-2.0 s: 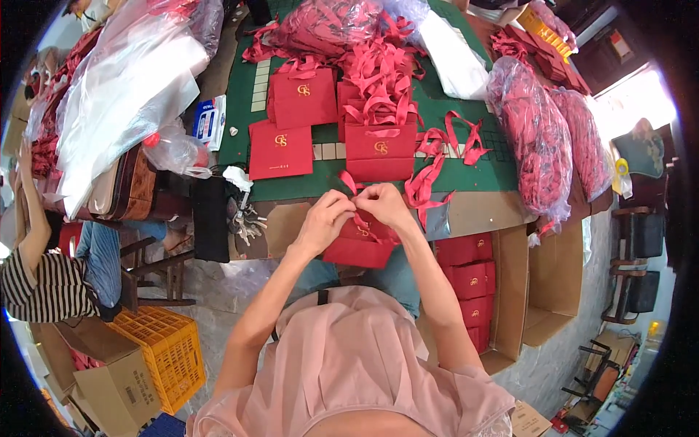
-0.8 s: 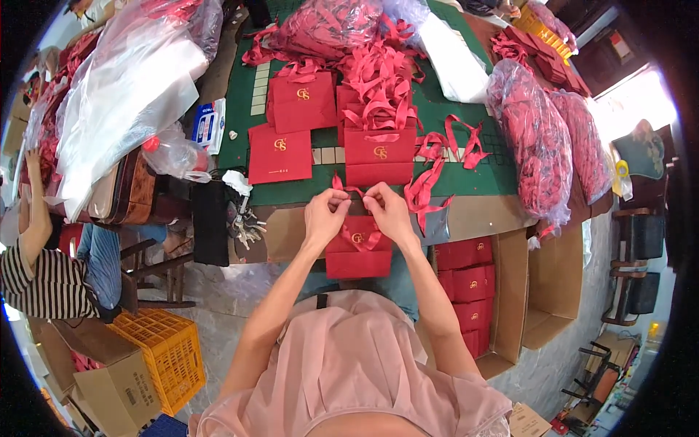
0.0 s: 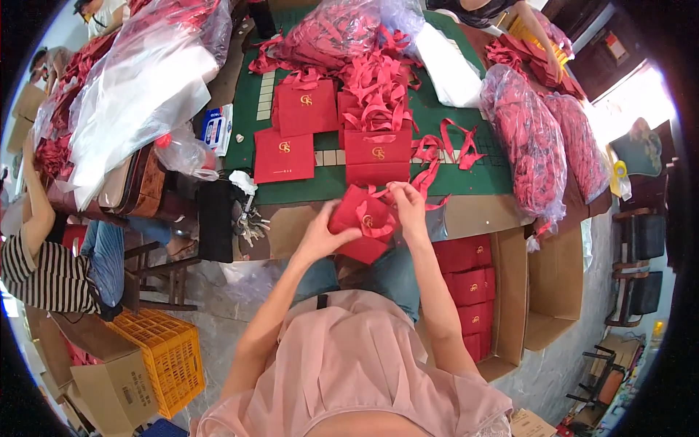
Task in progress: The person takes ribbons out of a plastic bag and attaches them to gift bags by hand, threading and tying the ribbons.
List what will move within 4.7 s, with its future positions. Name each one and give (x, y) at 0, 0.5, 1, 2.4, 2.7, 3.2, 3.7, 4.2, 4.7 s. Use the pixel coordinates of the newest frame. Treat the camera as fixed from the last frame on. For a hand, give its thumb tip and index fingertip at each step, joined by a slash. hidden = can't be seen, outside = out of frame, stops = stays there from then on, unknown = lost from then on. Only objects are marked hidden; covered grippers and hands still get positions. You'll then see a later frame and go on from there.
red gift bag with ribbon handles: (363, 225) (364, 253) (292, 130) (308, 116) stops
red gift bag with gold logo: (284, 157) (284, 157) (284, 157) (295, 185) (296, 187) (281, 221) (306, 231) (314, 221) (317, 221)
red gift bag with gold logo: hidden hidden hidden (284, 150) (284, 150) (275, 181) (306, 183) stops
red ribbon: (417, 195) (417, 195) (417, 195) (417, 195) (417, 195) (417, 195) (417, 195) (419, 194) (387, 219)
left hand: (361, 231)/(340, 201) (357, 262)/(344, 235) (284, 146)/(274, 134) (296, 185)/(270, 166) (282, 177)/(259, 167) (264, 207)/(258, 190) (288, 218)/(280, 198) (295, 214)/(276, 190) (323, 222)/(312, 198)
right hand: (391, 186)/(387, 185) (400, 178)/(397, 177) (367, 219)/(366, 214) (347, 210)/(346, 193) (310, 179)/(323, 156) (317, 213)/(317, 198) (394, 227)/(393, 221) (407, 215)/(412, 213) (382, 252)/(384, 249)

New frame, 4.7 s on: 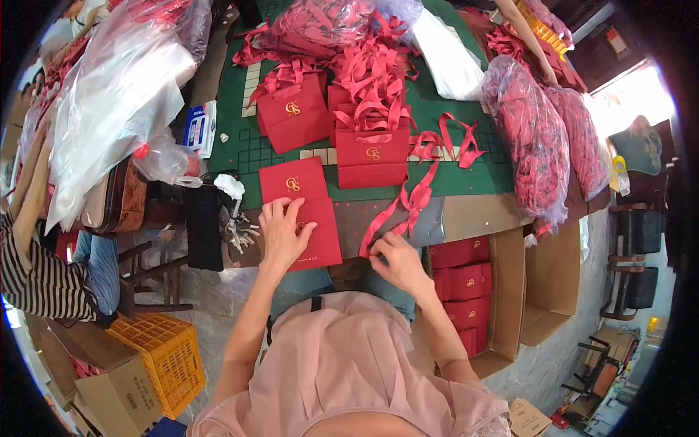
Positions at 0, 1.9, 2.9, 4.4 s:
red gift bag with gold logo: (306, 234) (347, 246) (342, 251) (344, 230)
red ribbon: (381, 223) (355, 215) (351, 227) (360, 215)
left hand: (314, 225)/(301, 200) (344, 231)/(346, 215) (342, 233)/(342, 222) (345, 205)/(338, 200)
right hand: (376, 255)/(379, 252) (358, 225)/(362, 222) (355, 221)/(360, 220) (373, 238)/(380, 232)

